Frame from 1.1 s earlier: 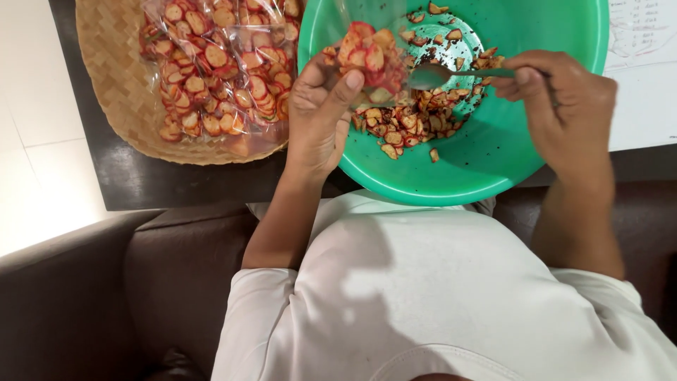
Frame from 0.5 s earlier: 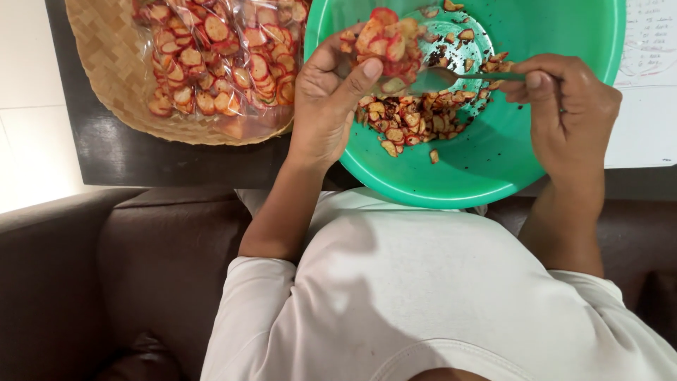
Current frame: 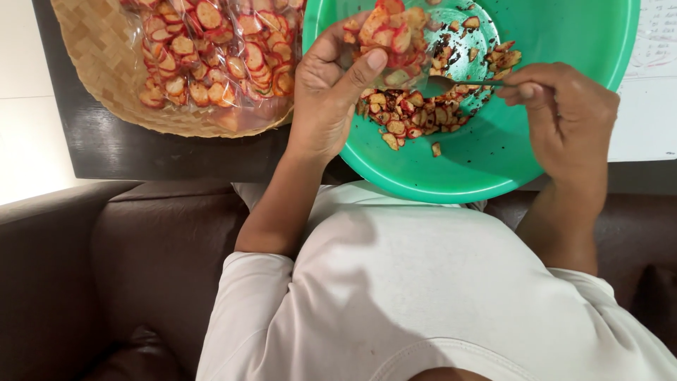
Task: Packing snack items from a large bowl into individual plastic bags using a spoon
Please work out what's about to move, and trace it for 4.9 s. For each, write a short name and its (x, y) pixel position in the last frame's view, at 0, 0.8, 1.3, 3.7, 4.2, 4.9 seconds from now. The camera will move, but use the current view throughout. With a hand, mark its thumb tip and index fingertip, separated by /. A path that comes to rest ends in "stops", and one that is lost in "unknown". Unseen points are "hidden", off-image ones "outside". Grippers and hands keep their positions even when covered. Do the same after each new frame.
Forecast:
clear plastic bag of red-rimmed crackers: (389, 40) (392, 40) (401, 43) (404, 34) (392, 40) (395, 43)
metal spoon: (463, 83) (505, 98) (484, 103) hidden (468, 93) (477, 85)
left hand: (378, 56)/(371, 19) (381, 57)/(374, 22) (389, 61)/(382, 24) (398, 76)/(386, 14) (385, 64)/(375, 16) (388, 63)/(379, 18)
right hand: (526, 79)/(509, 79) (583, 66)/(566, 76) (544, 68)/(528, 78) outside (541, 79)/(525, 76) (463, 114)/(447, 112)

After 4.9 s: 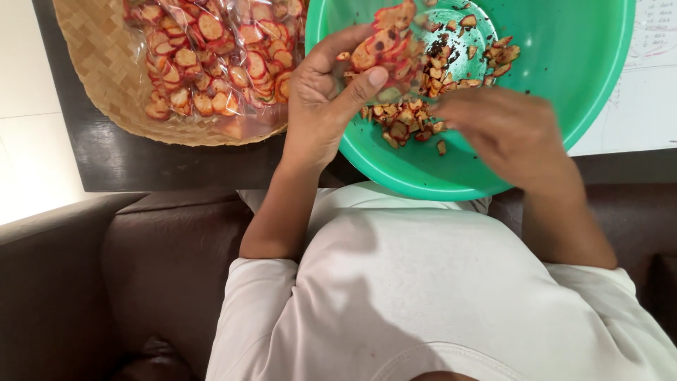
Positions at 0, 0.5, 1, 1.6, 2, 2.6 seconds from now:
metal spoon: (468, 88) (474, 82) (470, 81) (469, 84) (461, 98) (454, 104)
left hand: (380, 72)/(368, 29) (381, 78)/(369, 36) (382, 77)/(369, 37) (385, 79)/(373, 39) stops
right hand: (456, 118)/(439, 117) (551, 80)/(534, 80) (534, 85)/(517, 89) (524, 87)/(512, 86) (522, 87)/(510, 86) (515, 83)/(502, 85)

